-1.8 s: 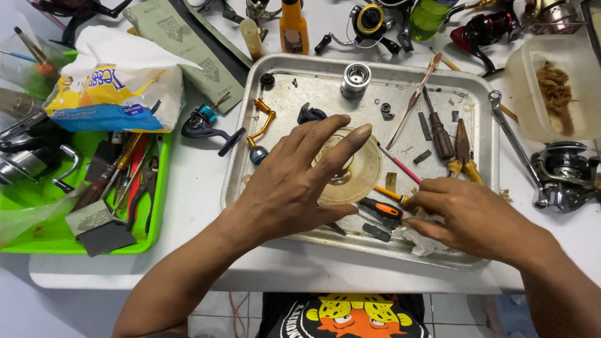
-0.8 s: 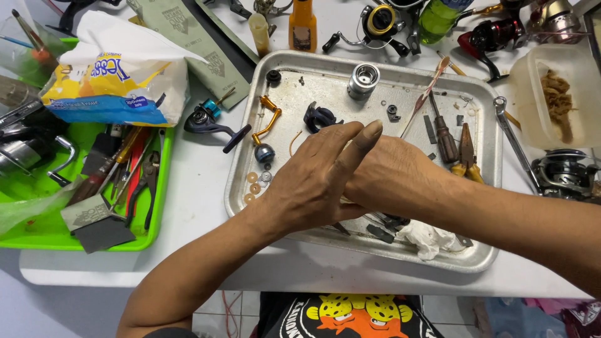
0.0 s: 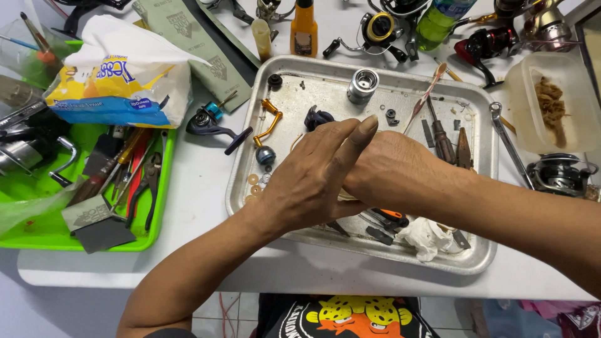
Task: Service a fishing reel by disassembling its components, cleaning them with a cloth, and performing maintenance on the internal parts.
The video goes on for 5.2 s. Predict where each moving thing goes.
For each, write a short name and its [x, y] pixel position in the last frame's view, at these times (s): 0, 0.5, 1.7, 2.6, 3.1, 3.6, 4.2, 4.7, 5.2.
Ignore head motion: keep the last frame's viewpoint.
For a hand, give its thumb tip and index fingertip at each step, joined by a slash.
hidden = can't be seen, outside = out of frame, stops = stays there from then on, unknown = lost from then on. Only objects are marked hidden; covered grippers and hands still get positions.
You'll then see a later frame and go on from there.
clear plastic cup: [346, 193] [351, 194] [305, 150] [312, 153] [308, 145] stops
crumpled white tissue: [426, 238] [426, 238] [426, 238] [426, 238] [426, 238] [426, 238] [426, 238] [427, 238] [399, 189]
tiny metal reel part: hidden hidden [339, 136] [389, 153] [387, 170] [387, 179] [383, 187] [382, 184] hidden
left hand: [378, 200]/[368, 122] [378, 198]/[377, 126] [325, 192]/[283, 88] [322, 186]/[313, 104] [385, 177]/[380, 170] [381, 181]/[376, 182] [381, 191]/[374, 189] [376, 187]/[374, 185] [383, 198]/[380, 194]
right hand: [350, 183]/[342, 176] [366, 191]/[368, 187] [345, 134]/[349, 130] [396, 160]/[392, 151] [393, 171]/[394, 176] [427, 179]/[420, 172] [387, 185]/[395, 179] [432, 259]/[427, 221] [408, 191]/[405, 186]

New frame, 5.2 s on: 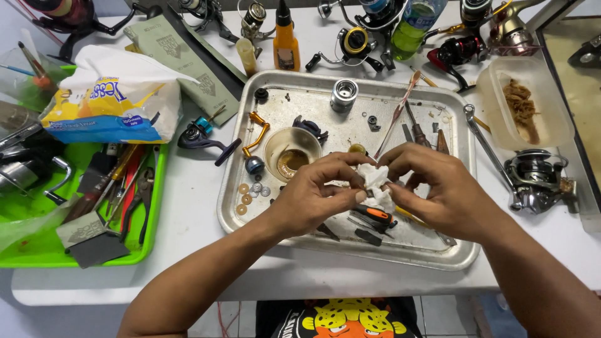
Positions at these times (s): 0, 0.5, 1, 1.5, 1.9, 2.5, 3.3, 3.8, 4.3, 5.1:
crumpled white tissue: [375, 186] [358, 189] [355, 187] [358, 186] [354, 194] [355, 190] [362, 181] [354, 173] [358, 179] [360, 183]
left hand: [364, 197]/[361, 194] [347, 187]/[349, 180] [357, 194]/[347, 181] [358, 204]/[353, 189] [353, 197]/[351, 199] [356, 194]/[346, 200] [352, 182]/[351, 179] [352, 188]/[351, 177] [355, 188]/[352, 187] [357, 193]/[354, 187]
right hand: [389, 189]/[386, 186] [361, 195]/[358, 178] [361, 190]/[359, 187] [362, 191]/[358, 188] [359, 200]/[353, 203] [353, 198]/[355, 196] [350, 190]/[359, 174] [364, 179]/[362, 173] [369, 169]/[364, 164] [370, 171]/[362, 170]

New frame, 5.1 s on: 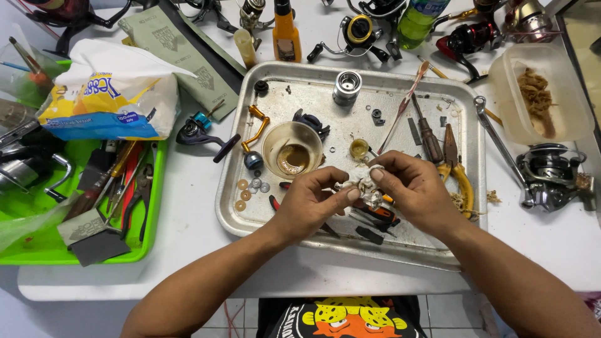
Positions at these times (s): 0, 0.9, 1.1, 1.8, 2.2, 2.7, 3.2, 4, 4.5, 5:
crumpled white tissue: [362, 184] [361, 184] [357, 181] [357, 185] [358, 179] [348, 190] [352, 230] [349, 234] stops
tiny metal reel part: hidden [353, 184] [356, 188] [350, 187] [355, 189] [396, 151] [380, 173] [356, 185] [353, 186] [362, 193]
left hand: [359, 195]/[355, 188] [353, 186]/[349, 190] [358, 188]/[354, 192] [343, 186]/[344, 187] [354, 191]/[351, 186] [339, 193]/[330, 194] [366, 224]/[364, 208] [356, 191]/[359, 181] [352, 189]/[358, 181] [359, 199]/[358, 192]
right hand: [373, 171]/[364, 170] [370, 178]/[373, 167] [353, 194]/[363, 183] [363, 198]/[364, 185] [360, 186]/[363, 180] [406, 151]/[409, 146] [387, 176]/[386, 169] [388, 169]/[389, 157] [386, 183]/[390, 183] [374, 192]/[370, 186]

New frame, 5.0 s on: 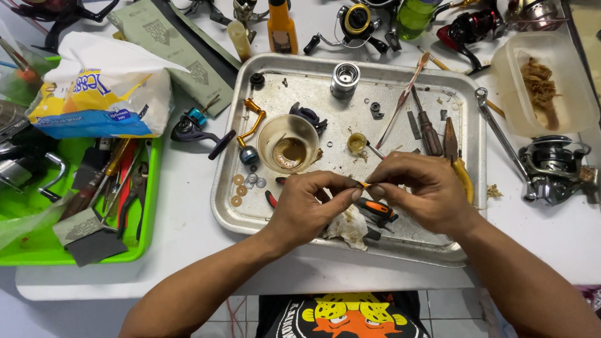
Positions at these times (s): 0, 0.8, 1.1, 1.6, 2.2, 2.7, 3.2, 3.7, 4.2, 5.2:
left hand: [359, 194]/[358, 187] [372, 210]/[371, 209] [362, 196]/[362, 199] [365, 200]/[366, 202] [360, 197]/[363, 199] [361, 197]/[363, 200] [361, 195]/[365, 199] [368, 202]/[370, 207] [363, 201]/[364, 206] [352, 192]/[352, 198]
right hand: [374, 186]/[370, 181] [360, 185]/[361, 181] [370, 177]/[372, 172] [360, 183]/[362, 182] [359, 183]/[363, 183] [359, 183]/[362, 183] [357, 180]/[360, 181] [358, 180]/[363, 179] [358, 180]/[361, 181] [377, 165]/[376, 161]

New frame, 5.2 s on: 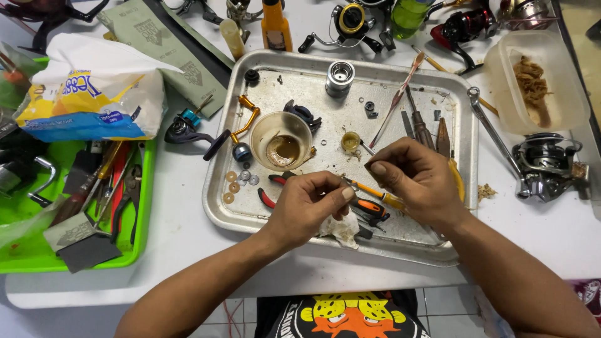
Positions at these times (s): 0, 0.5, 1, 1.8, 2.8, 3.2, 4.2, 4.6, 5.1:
small brown sandpaper piece: [369, 166] [358, 189] [373, 180] [367, 177] [361, 186] [359, 190] [359, 193] hidden hidden
right hand: [375, 164]/[374, 160] [360, 191]/[361, 201] [375, 183]/[376, 192] [370, 174]/[378, 204] [366, 185]/[364, 205] [367, 177]/[353, 191] [363, 189]/[358, 201] [354, 191]/[364, 199] [357, 194]/[362, 205]

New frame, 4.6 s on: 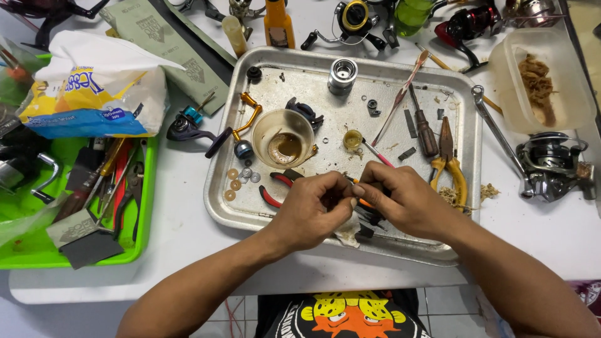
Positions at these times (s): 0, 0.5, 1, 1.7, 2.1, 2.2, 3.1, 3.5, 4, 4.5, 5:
left hand: [352, 202]/[350, 202] [353, 201]/[352, 201] [345, 192]/[342, 194] [352, 195]/[349, 197] [350, 196]/[347, 198] [350, 199]/[347, 200] [352, 193]/[347, 195] [353, 203]/[350, 206] [352, 208]/[352, 209] [350, 202]/[351, 204] [360, 205]/[355, 200]
right hand: [355, 189]/[366, 198] [359, 192]/[363, 203] [367, 181]/[371, 196] [355, 188]/[369, 201] [364, 179]/[372, 199] [370, 174]/[374, 194] [364, 179]/[366, 201] [356, 192]/[366, 208] [360, 195]/[365, 214] [370, 190]/[369, 218] [364, 190]/[359, 206]

